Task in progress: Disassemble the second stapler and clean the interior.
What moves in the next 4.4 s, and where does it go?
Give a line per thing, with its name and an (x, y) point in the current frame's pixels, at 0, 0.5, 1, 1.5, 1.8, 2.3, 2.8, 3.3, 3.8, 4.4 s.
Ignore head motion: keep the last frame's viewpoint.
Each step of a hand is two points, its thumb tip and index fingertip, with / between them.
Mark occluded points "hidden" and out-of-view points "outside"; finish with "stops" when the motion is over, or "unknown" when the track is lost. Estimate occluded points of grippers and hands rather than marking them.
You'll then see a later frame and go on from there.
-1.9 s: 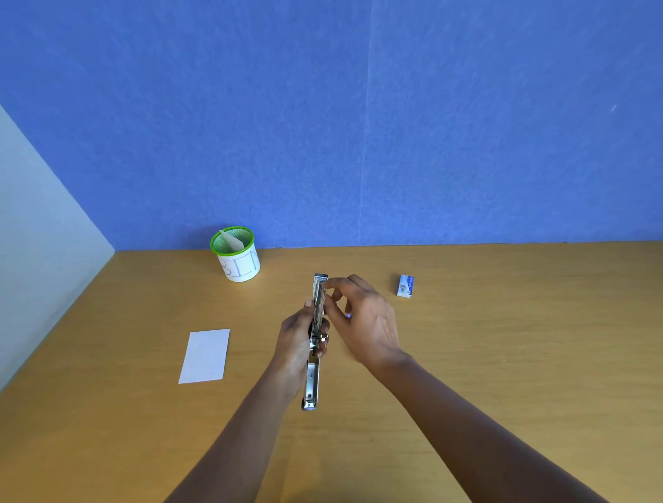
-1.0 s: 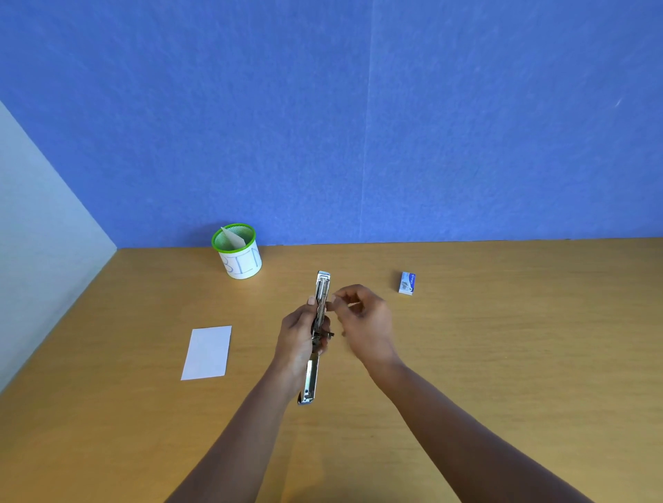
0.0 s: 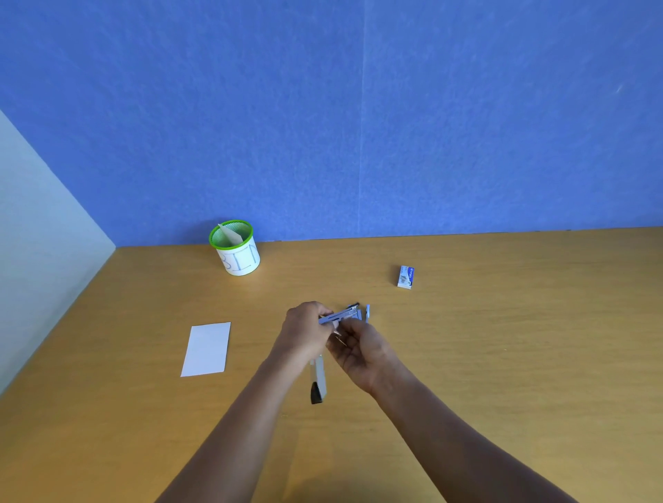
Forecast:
silver metal stapler with black ends: (319, 357) (311, 348) (315, 357) (321, 376) (318, 352) (300, 335) (300, 333) (308, 331) (309, 328) (312, 327)
left hand: (331, 316)/(334, 311) (326, 306)/(336, 316) (318, 322)/(324, 336) (325, 341)/(337, 336) (322, 325)/(327, 332) (306, 315)/(315, 320) (308, 305)/(320, 311) (319, 302)/(334, 312) (320, 301)/(334, 307) (321, 298)/(335, 304)
right hand: (337, 324)/(331, 322) (319, 329)/(321, 327) (314, 346)/(308, 342) (333, 352)/(332, 344) (338, 338)/(345, 333) (340, 301)/(342, 289) (329, 301)/(338, 284) (311, 323)/(325, 298) (349, 294)/(349, 288) (353, 290)/(349, 289)

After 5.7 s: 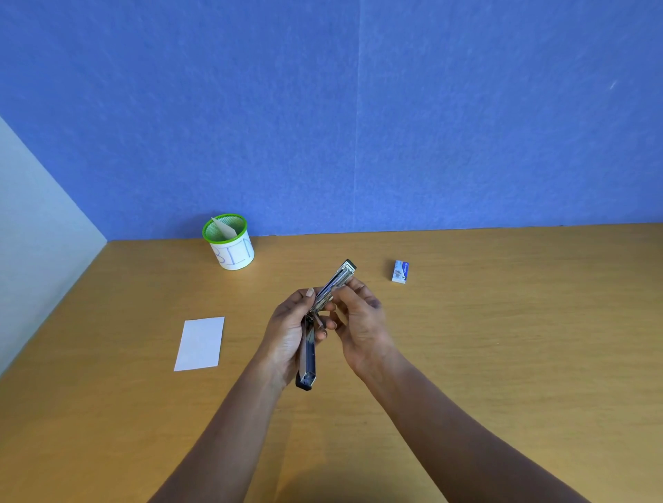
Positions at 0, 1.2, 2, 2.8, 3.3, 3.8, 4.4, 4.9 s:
silver metal stapler with black ends: (311, 319) (296, 314) (291, 322) (273, 329) (292, 336) (306, 341) (313, 343) (316, 350)
left hand: (317, 287)/(331, 289) (298, 283)/(314, 290) (292, 300)/(311, 308) (275, 320)/(284, 317) (291, 328)/(301, 332) (306, 325)/(321, 333) (315, 324)/(325, 333) (319, 339)/(329, 344)
right hand: (327, 291)/(329, 283) (338, 304)/(320, 300) (345, 295)/(341, 290) (351, 337)/(341, 342) (332, 339)/(326, 333) (300, 316)/(320, 307) (311, 307)/(314, 325) (321, 319)/(319, 332)

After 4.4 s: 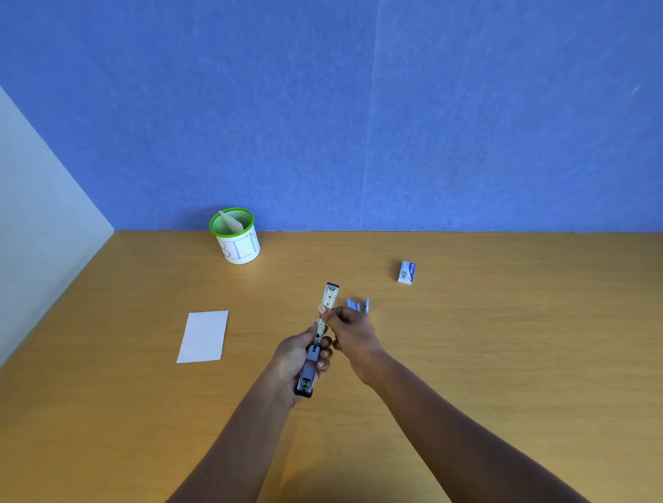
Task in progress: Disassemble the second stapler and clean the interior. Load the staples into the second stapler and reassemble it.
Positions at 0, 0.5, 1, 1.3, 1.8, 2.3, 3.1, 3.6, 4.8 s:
silver metal stapler with black ends: (317, 341) (319, 348) (323, 367) stops
small blue and white staple box: (407, 273) (407, 273) (407, 273) (407, 273) (407, 273) (407, 273) (407, 273) (407, 273) (391, 304)
left hand: (319, 323)/(330, 332) (323, 338)/(333, 343) (322, 383)/(320, 368) (324, 374)/(316, 364) (304, 344)/(301, 345) (291, 323)/(286, 329) (294, 321)/(290, 327) (293, 321)/(291, 327) (307, 322)/(308, 327)
right hand: (316, 305)/(319, 323) (326, 317)/(323, 330) (333, 335)/(337, 348) (328, 339)/(327, 347) (332, 311)/(321, 309) (269, 236)/(264, 240) (246, 218)/(234, 217) (331, 267)/(320, 267) (391, 310)/(391, 289)

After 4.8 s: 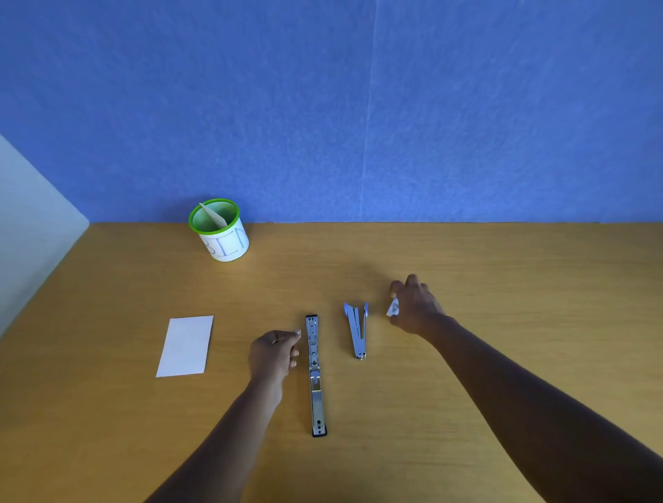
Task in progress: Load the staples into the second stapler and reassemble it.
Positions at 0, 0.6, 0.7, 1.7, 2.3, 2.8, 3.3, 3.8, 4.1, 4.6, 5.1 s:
small blue and white staple box: (394, 307) (326, 338) (322, 340) (307, 343) (319, 359) (320, 358) (323, 357) (320, 355) (322, 357) (324, 361) (316, 361)
short shiny strip of staples: hidden hidden hidden hidden hidden hidden hidden (367, 320) (359, 343) hidden hidden
left hand: (299, 331)/(300, 338) (323, 325)/(323, 326) (320, 328)/(319, 324) (307, 336)/(300, 321) (321, 348)/(323, 329) (320, 347)/(328, 329) (321, 346)/(325, 328) (320, 344)/(323, 324) (322, 343)/(327, 320) (326, 349)/(326, 322) (321, 347)/(316, 329)
right hand: (393, 315)/(393, 290) (322, 355)/(325, 314) (321, 356)/(319, 316) (317, 362)/(300, 333) (335, 326)/(329, 321) (332, 329)/(333, 328) (332, 328)/(339, 333) (365, 322)/(355, 313) (345, 321)/(336, 324) (328, 334)/(330, 336) (324, 342)/(319, 339)

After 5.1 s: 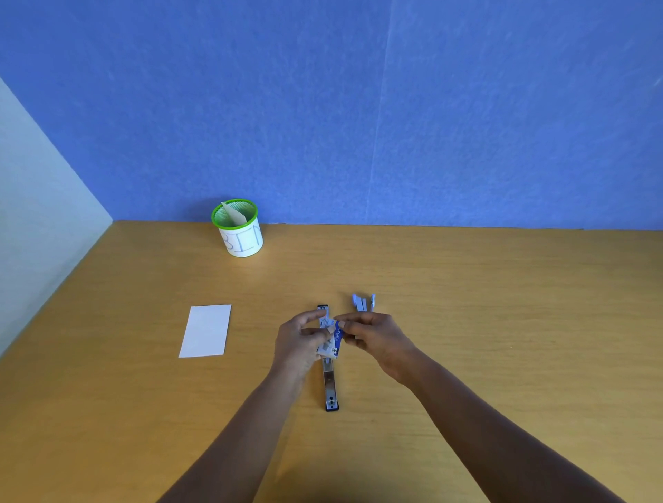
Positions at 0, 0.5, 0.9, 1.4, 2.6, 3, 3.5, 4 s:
silver metal stapler with black ends: (327, 363) (327, 363) (327, 363) (327, 363) (334, 352) (344, 337) (338, 327) (331, 328)
small blue and white staple box: (330, 338) (335, 322) (369, 296) (418, 269) stops
left hand: (335, 327)/(330, 311) (336, 321)/(334, 311) (317, 315)/(307, 314) (341, 325)/(306, 325) (327, 313)/(319, 323) (339, 291)/(329, 310) (333, 292)/(352, 289) (331, 294)/(348, 295)
right hand: (337, 323)/(332, 321) (321, 340)/(334, 305) (366, 309)/(370, 294) (417, 280)/(426, 267) (336, 329)/(342, 339) (337, 327)/(336, 339) (334, 315)/(325, 323) (337, 293)/(334, 254)

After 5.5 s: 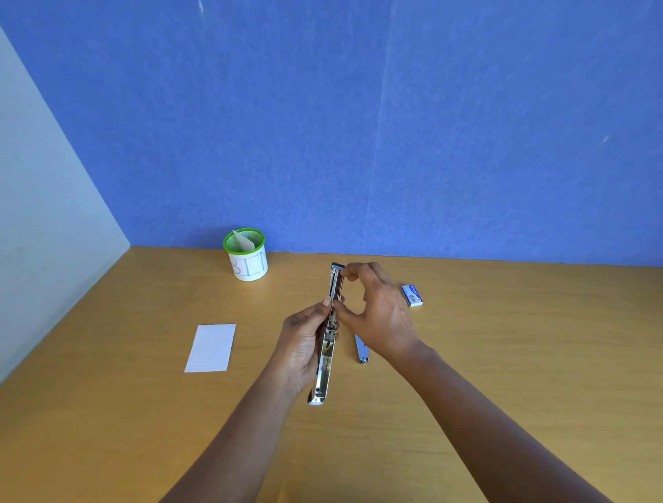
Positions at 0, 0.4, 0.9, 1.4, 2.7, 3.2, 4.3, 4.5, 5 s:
silver metal stapler with black ends: (328, 334) (323, 338) (321, 335) (319, 334) (314, 339) (315, 343) (321, 349) stops
left hand: (332, 299)/(345, 304) (324, 300)/(337, 307) (324, 298)/(334, 306) (320, 289)/(339, 300) (317, 294)/(335, 308) (319, 298)/(337, 312) (333, 313)/(338, 326) stops
right hand: (334, 298)/(340, 271) (326, 315)/(327, 295) (328, 307)/(333, 304) (322, 311)/(322, 306) (353, 304)/(347, 295) (351, 304)/(340, 298) (336, 319)/(328, 308) stops

